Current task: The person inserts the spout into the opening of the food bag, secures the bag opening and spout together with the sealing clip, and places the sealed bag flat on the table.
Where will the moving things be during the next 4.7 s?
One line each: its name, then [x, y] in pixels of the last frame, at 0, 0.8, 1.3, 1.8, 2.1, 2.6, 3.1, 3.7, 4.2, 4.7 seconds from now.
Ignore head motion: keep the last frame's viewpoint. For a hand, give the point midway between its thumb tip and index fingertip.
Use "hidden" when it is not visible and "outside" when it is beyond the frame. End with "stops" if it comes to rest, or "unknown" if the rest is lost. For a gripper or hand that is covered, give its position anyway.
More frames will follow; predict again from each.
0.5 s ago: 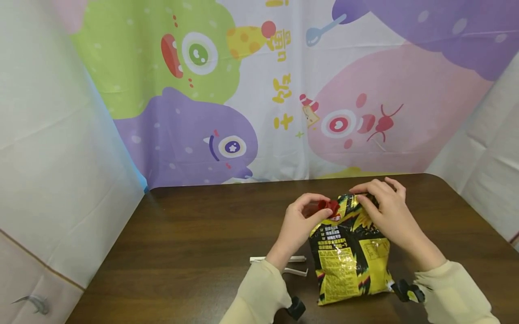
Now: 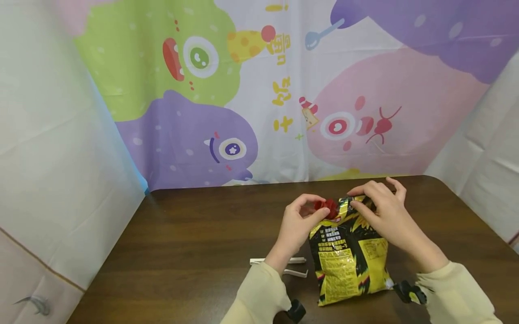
left hand: [321, 203] [323, 206] [326, 210] [325, 211] [322, 213] [322, 214] [322, 214] [314, 209] [319, 214] [310, 207]
right hand: [344, 197] [344, 194] [345, 194] [346, 191] [346, 190] [335, 192] [326, 215] stops

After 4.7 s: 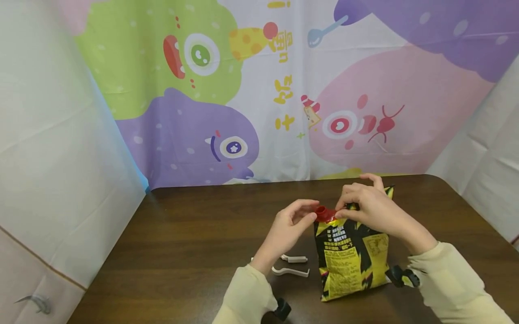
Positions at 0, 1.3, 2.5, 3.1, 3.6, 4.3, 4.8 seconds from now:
white sealing clip: [283, 265] [283, 265] [282, 261] [281, 256] [279, 256] [287, 241] [295, 233]
left hand: [312, 206] [274, 222] [273, 252] [272, 250] [264, 256] [271, 241] [278, 234]

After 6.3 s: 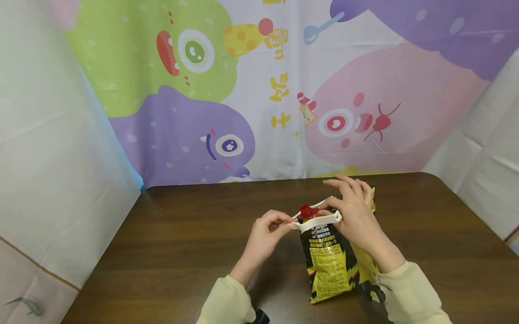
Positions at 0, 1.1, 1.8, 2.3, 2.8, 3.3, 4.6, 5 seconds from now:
right hand: [316, 209] [316, 210] [317, 204] [316, 207] [317, 206] [320, 205] [324, 201] [324, 200]

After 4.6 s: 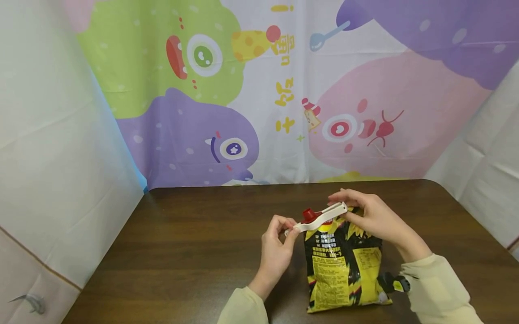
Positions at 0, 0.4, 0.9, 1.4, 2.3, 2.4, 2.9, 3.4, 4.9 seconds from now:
yellow and black snack bag: [344, 259] [342, 257] [342, 257] [341, 257] [340, 257] [341, 256] [338, 253] [336, 251] [324, 243]
red plastic spout: [311, 216] [309, 213] [309, 214] [308, 214] [308, 213] [309, 213] [307, 212] [305, 211] [291, 206]
white sealing clip: [315, 221] [315, 219] [314, 219] [313, 220] [313, 220] [313, 218] [313, 217] [310, 215] [298, 210]
left hand: [292, 225] [292, 224] [290, 224] [290, 225] [291, 220] [293, 220] [293, 222] [291, 220] [280, 215]
right hand: [328, 204] [327, 203] [326, 203] [327, 205] [328, 203] [328, 203] [326, 201] [325, 197] [344, 199]

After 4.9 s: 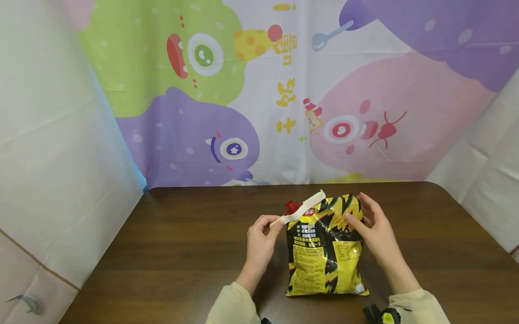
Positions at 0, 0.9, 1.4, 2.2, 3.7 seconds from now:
yellow and black snack bag: [325, 246] [313, 243] [313, 244] [312, 245] [311, 256]
red plastic spout: [292, 207] [281, 203] [278, 204] [278, 203] [277, 217]
white sealing clip: [298, 212] [288, 206] [284, 207] [282, 208] [280, 222]
left hand: [280, 217] [270, 213] [273, 217] [274, 218] [272, 232]
right hand: [346, 201] [332, 218] [328, 223] [329, 224] [329, 232]

